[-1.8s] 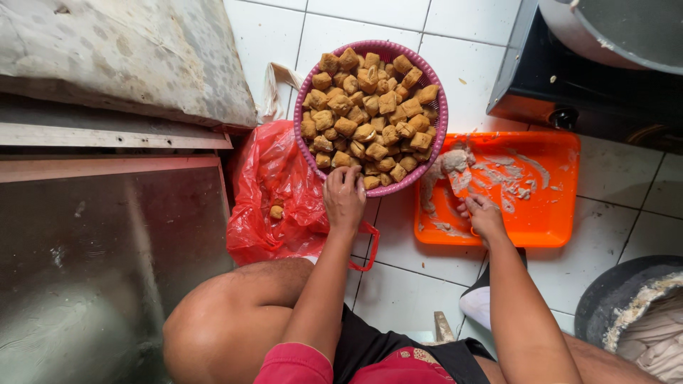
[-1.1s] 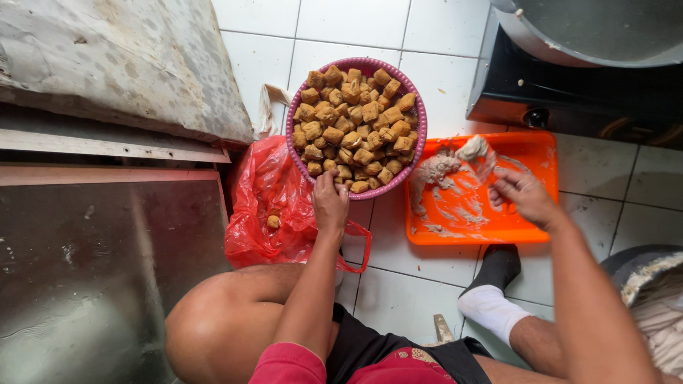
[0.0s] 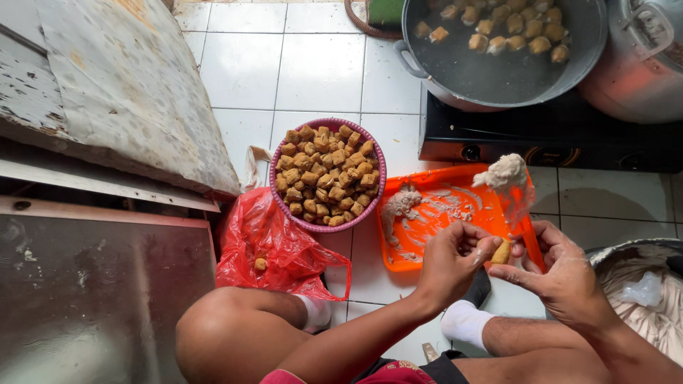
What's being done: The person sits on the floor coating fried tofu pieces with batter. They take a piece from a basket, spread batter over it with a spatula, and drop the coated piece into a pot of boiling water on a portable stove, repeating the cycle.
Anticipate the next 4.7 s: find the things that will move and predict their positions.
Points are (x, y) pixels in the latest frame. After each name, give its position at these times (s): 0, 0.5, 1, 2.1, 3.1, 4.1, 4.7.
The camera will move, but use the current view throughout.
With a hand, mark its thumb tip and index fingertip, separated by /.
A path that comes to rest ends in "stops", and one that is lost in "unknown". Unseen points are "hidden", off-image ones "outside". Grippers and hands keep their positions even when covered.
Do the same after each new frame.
orange plastic spatula: (516, 208) (525, 201) (495, 219) (505, 220) (561, 198) (473, 221) (429, 216)
fried tofu piece: (501, 252) (502, 246) (442, 209) (429, 204) (467, 78) (500, 64) (500, 64)
left hand: (494, 240)/(486, 242) (488, 247)/(500, 245) (440, 211)/(442, 214) (433, 216)/(428, 189) (474, 106)/(445, 99) (337, 221)/(329, 201) (324, 226)/(318, 211)
right hand: (498, 270)/(508, 237) (519, 254)/(516, 236) (514, 248)/(508, 245) (529, 251)/(541, 230) (570, 238)/(544, 236) (487, 229)/(489, 227) (431, 221)/(425, 226)

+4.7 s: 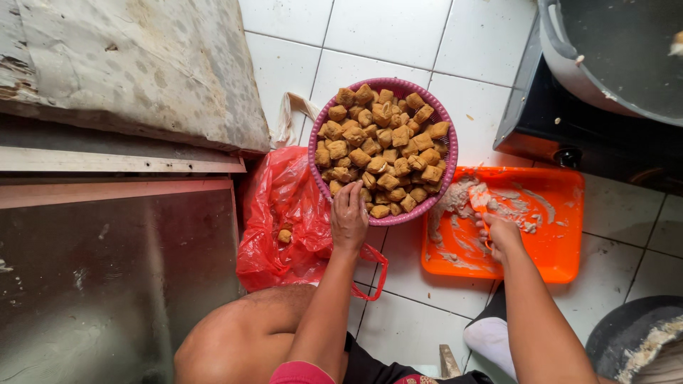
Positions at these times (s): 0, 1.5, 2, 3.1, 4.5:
orange plastic spatula: (481, 205) (599, 258) (632, 245) (655, 280) outside
fried tofu piece: hidden (562, 294) (577, 297) (585, 272) hidden
left hand: (362, 198)/(358, 181) (550, 280)/(558, 271) (570, 297)/(575, 295) (565, 305)/(565, 255) (514, 125)/(522, 113)
right hand: (482, 211)/(473, 214) (559, 318)/(574, 281) (601, 299)/(588, 285) (665, 323)/outside outside/(663, 312)

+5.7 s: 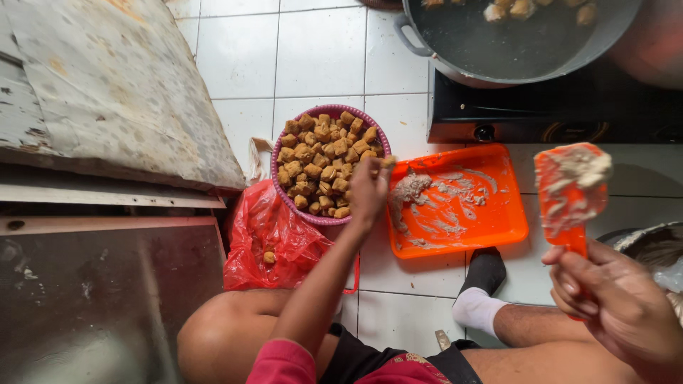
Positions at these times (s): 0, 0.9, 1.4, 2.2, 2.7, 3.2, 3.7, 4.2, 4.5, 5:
orange plastic spatula: (571, 208) (529, 208) (531, 210) (541, 196) (510, 219) (493, 214) (508, 209) (500, 207) (494, 218) (515, 215)
fried tofu piece: (386, 162) (505, 255) (500, 246) (506, 250) (465, 214) (471, 224) (448, 203) (461, 205) (451, 212) (460, 208)
left hand: (387, 170)/(385, 170) (490, 255)/(492, 248) (495, 259)/(481, 244) (486, 248)/(504, 246) (448, 213)/(456, 216) (458, 224)/(460, 222) (426, 206)/(435, 202) (440, 215)/(446, 213) (439, 210)/(444, 212) (432, 221)/(435, 215)
right hand: (575, 259)/(551, 259) (516, 267)/(506, 250) (499, 278)/(516, 252) (523, 258)/(523, 243) (538, 243)/(505, 254) (516, 246)/(508, 240) (531, 244)/(534, 236) (521, 248)/(515, 219) (525, 249)/(519, 222) (542, 245)/(537, 217)

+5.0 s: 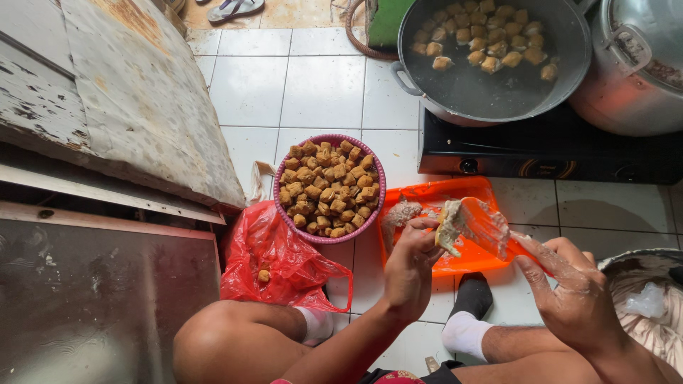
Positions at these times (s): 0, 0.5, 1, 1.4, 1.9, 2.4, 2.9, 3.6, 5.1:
orange plastic spatula: (496, 235) (481, 249) (535, 224) (537, 230) (519, 219) (461, 224) (432, 238) (419, 240) (489, 199)
fried tofu piece: (448, 226) (425, 225) (414, 234) (501, 1) hidden hidden hidden hidden hidden
left hand: (424, 237)/(427, 233) (428, 232)/(421, 207) (417, 230)/(418, 230) (481, 123)/(481, 110) (346, 196)/(336, 181) (347, 222)/(335, 201) (343, 235)/(334, 212) (338, 239)/(330, 216) (392, 207)/(391, 204)
right hand: (521, 262)/(515, 236) (513, 275)/(506, 249) (561, 258)/(562, 230) (559, 261)/(557, 237) (542, 258)/(520, 254) (469, 237)/(468, 240) (433, 244)/(427, 247) (420, 250)/(415, 252) (480, 236)/(487, 235)

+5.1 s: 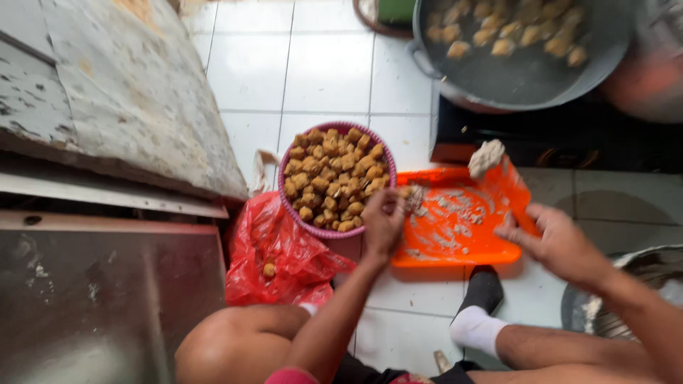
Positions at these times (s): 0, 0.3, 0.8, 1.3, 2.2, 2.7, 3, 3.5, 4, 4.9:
orange plastic spatula: (510, 192) (514, 204) (524, 205) (519, 201) (502, 216) (525, 220) (532, 208) (493, 228) (482, 233) (603, 208)
fried tofu piece: (410, 196) (497, 244) (497, 252) (497, 249) (469, 212) (465, 215) (447, 209) (447, 218) (444, 214) (466, 243)
left hand: (403, 198)/(402, 195) (490, 252)/(489, 251) (482, 246)/(487, 249) (493, 250)/(498, 250) (468, 233)/(467, 209) (472, 240)/(468, 210) (452, 223)/(449, 196) (449, 225)/(448, 206) (453, 229)/(448, 206) (467, 254)/(475, 238)
right hand: (499, 231)/(506, 230) (489, 264)/(508, 259) (510, 260)/(513, 254) (512, 255)/(513, 248) (531, 245)/(517, 224) (549, 247)/(553, 222) (563, 237)/(564, 210) (522, 258)/(511, 237) (517, 260)/(499, 276) (539, 256)/(534, 253)

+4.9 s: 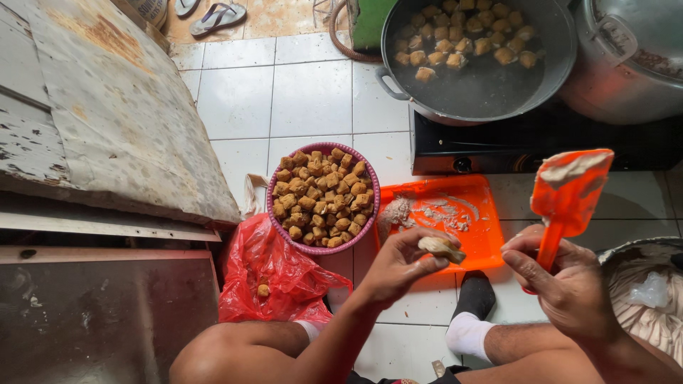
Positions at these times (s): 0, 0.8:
orange plastic spatula: (563, 208) (507, 287)
fried tofu piece: (442, 250) (386, 206)
left hand: (443, 261)/(450, 245) (390, 219)/(389, 205)
right hand: (511, 258)/(507, 255) (497, 333)/(486, 306)

